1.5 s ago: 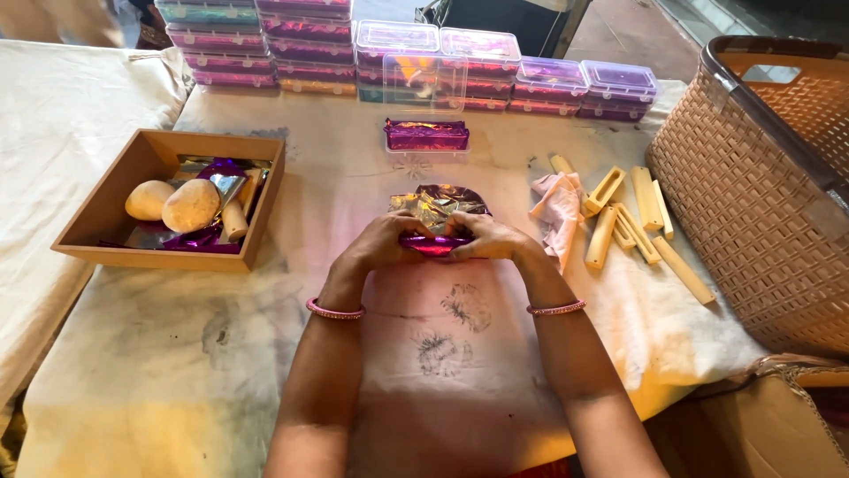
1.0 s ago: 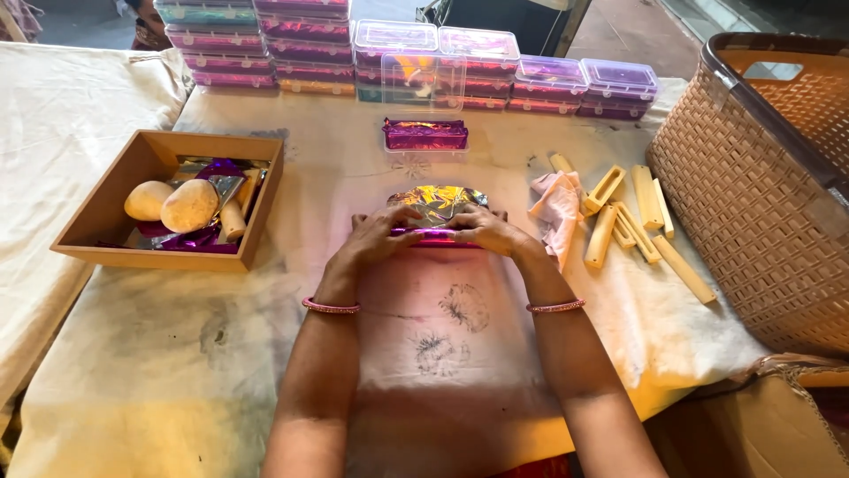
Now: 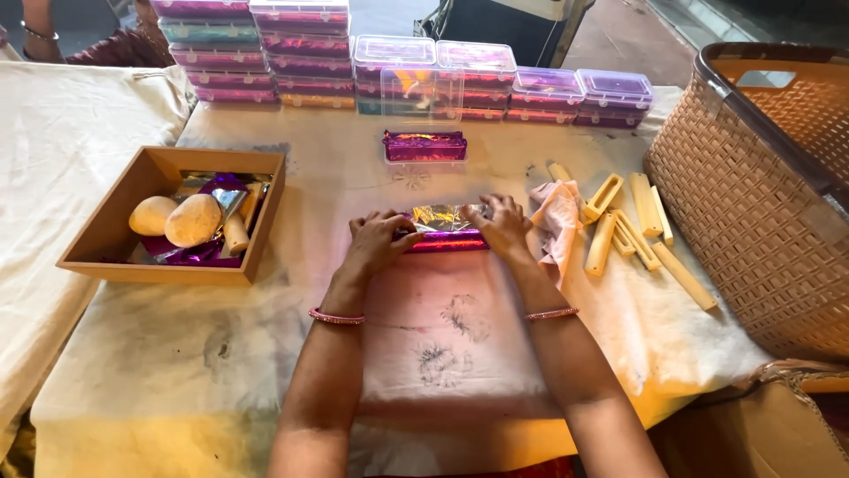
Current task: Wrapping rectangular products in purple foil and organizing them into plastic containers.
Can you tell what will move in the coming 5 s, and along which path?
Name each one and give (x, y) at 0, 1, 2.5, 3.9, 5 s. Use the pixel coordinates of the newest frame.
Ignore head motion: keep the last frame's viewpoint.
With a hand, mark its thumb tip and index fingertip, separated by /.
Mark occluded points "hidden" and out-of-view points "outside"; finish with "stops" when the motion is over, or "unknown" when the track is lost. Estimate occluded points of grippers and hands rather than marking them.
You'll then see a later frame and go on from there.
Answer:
purple foil-wrapped bar: (442, 236) (438, 236) (423, 236) (428, 230) (432, 231)
left hand: (420, 238)/(413, 233) (421, 239)/(403, 211) (414, 230)/(405, 230) (419, 232)/(419, 226) (422, 239)/(426, 223)
right hand: (465, 203)/(477, 192) (458, 244)/(448, 224) (440, 240)/(437, 223) stops

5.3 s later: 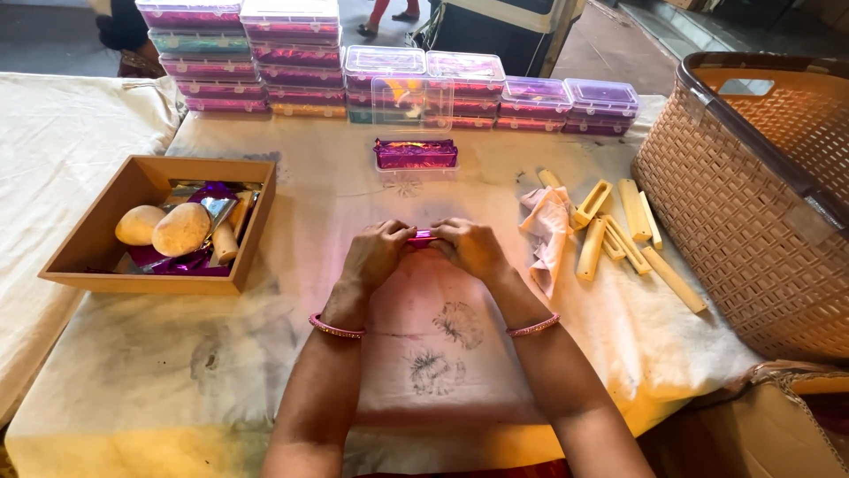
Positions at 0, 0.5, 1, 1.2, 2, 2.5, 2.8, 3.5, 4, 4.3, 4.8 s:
purple foil-wrapped bar: (422, 238) (422, 236) (420, 240) (418, 230) (424, 213) (423, 213) (418, 217) (412, 222) (421, 231) (433, 219) (458, 153)
clear plastic hinged container: (415, 155) (415, 155) (415, 155) (415, 155) (415, 155) (415, 155) (415, 155) (415, 155) (415, 155) (415, 155) (399, 143)
left hand: (410, 244)/(414, 233) (409, 244)/(411, 230) (412, 243)/(416, 231) (416, 237)/(412, 223) (412, 213)/(394, 195) (413, 218)/(399, 205) (401, 214)/(391, 209) (389, 212)/(384, 215) (391, 233)/(380, 223) (394, 182)/(385, 167) (385, 164)/(379, 166)
right hand: (434, 242)/(428, 231) (431, 257)/(435, 226) (426, 250)/(422, 227) (433, 242)/(426, 223) (436, 233)/(441, 210) (440, 231)/(445, 210) (435, 233)/(439, 213) (430, 240)/(434, 218) (440, 238)/(438, 218) (454, 231)/(451, 214) (469, 181)/(476, 164)

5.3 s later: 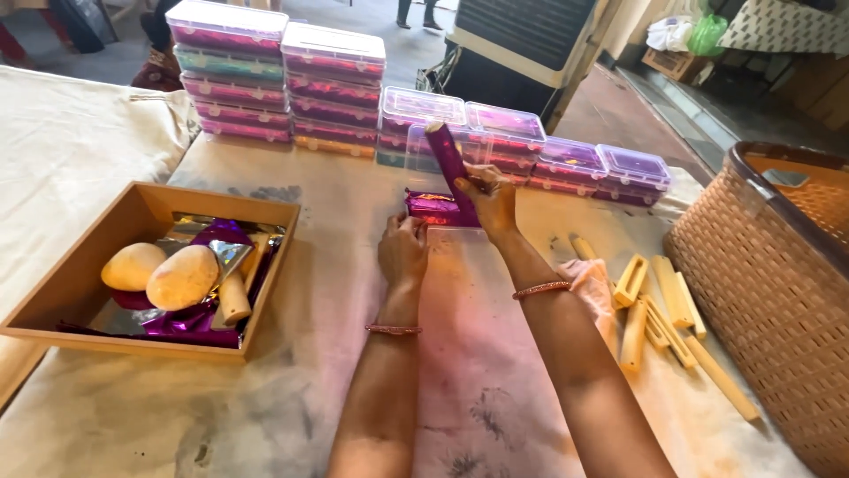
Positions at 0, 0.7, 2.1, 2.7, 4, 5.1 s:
purple foil-wrapped bar: (451, 167) (445, 213) (459, 215) (459, 215) hidden hidden
clear plastic hinged container: (442, 210) (447, 214) (456, 220) (454, 218) (481, 250) (478, 261)
pale pink cloth: (592, 292) (592, 292) (592, 292) (592, 292) (556, 252) (507, 277)
left hand: (425, 223)/(420, 221) (423, 226)/(412, 223) (434, 236)/(429, 223) (434, 234)/(430, 222) (445, 267)/(444, 260) (448, 281)/(432, 248)
right hand: (458, 180)/(463, 161) (465, 225)/(455, 206) (484, 191)/(486, 166) (522, 164)/(512, 171) (565, 239)/(563, 226) (504, 272)/(504, 258)

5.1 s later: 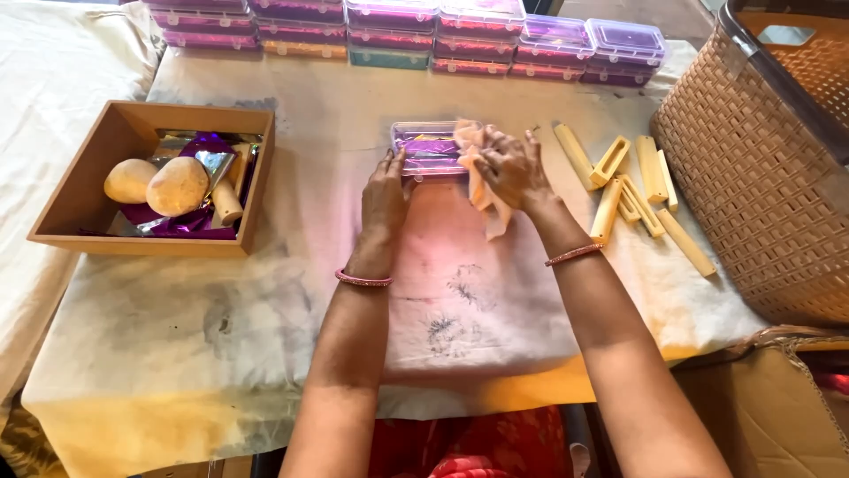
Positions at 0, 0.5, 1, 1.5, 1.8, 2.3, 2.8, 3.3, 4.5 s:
pale pink cloth: (478, 170) (416, 137) (412, 179) (425, 164) (471, 171) (414, 143) (465, 160) (395, 139) (410, 158)
left hand: (420, 178)/(401, 146) (413, 180)/(379, 127) (406, 180)/(371, 129) (405, 174)/(371, 125) (417, 173)/(395, 143) (399, 171)/(396, 137) (409, 173)/(397, 143) (393, 171)/(358, 126) (403, 171)/(364, 121)
right hand: (474, 165)/(476, 151) (403, 139)/(412, 111) (411, 177)/(406, 160) (407, 132)/(412, 116) (460, 129)/(474, 113) (412, 164)/(419, 155) (463, 149)/(471, 145) (392, 153)/(390, 126) (411, 182)/(404, 142)

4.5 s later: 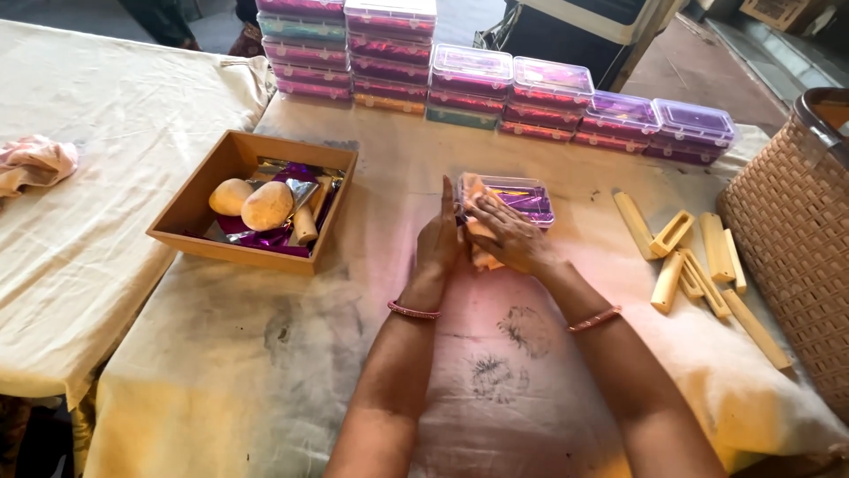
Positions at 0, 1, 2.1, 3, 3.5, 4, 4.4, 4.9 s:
pale pink cloth: (478, 215) (514, 199) (540, 223) (503, 188) (513, 200) (493, 210) (538, 198) (474, 192)
left hand: (466, 226)/(437, 178) (479, 224)/(469, 201) (479, 230)/(468, 191) (480, 232)/(470, 198) (483, 233)/(460, 189) (476, 233)/(473, 200) (474, 232)/(469, 200) (460, 230)/(442, 185)
right hand: (474, 237)/(472, 201) (487, 191)/(503, 164) (543, 230)/(530, 212) (476, 186)/(490, 161) (484, 195)/(503, 169) (501, 229)/(489, 209) (516, 200)/(526, 173) (461, 206)/(459, 173)

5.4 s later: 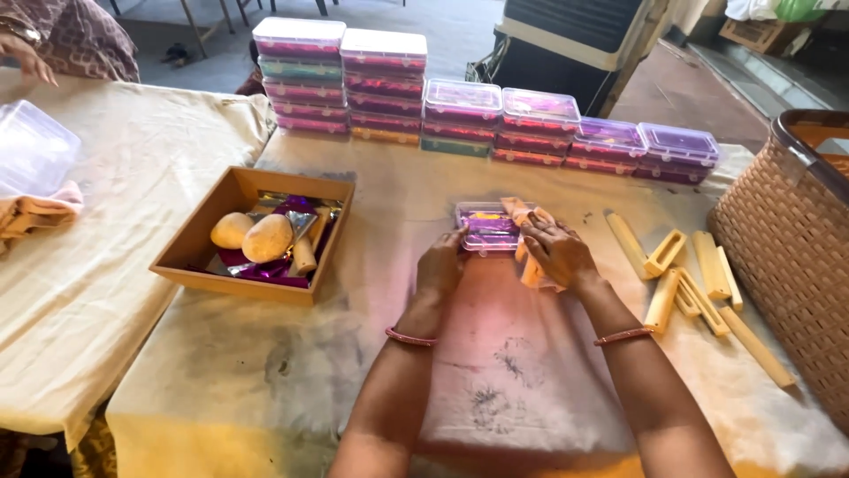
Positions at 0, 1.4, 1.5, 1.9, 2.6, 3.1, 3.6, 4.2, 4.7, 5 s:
pale pink cloth: (528, 234) (483, 202) (494, 206) (535, 210) (477, 226) (528, 243) (473, 215) (517, 200) (479, 219) (497, 232)
left hand: (472, 252)/(466, 225) (475, 251)/(462, 218) (478, 252)/(467, 221) (480, 250)/(466, 223) (470, 245)/(473, 221) (481, 247)/(469, 220) (476, 245)/(466, 219) (481, 246)/(469, 222) (472, 245)/(455, 207) (476, 247)/(456, 208)
right hand: (526, 241)/(519, 223) (474, 195)/(485, 178) (487, 192)/(498, 179) (527, 210)/(545, 188) (482, 243)/(481, 216) (531, 239)/(535, 220) (465, 209)/(469, 187) (526, 205)/(538, 185) (478, 234)/(484, 207) (504, 253)/(497, 227)

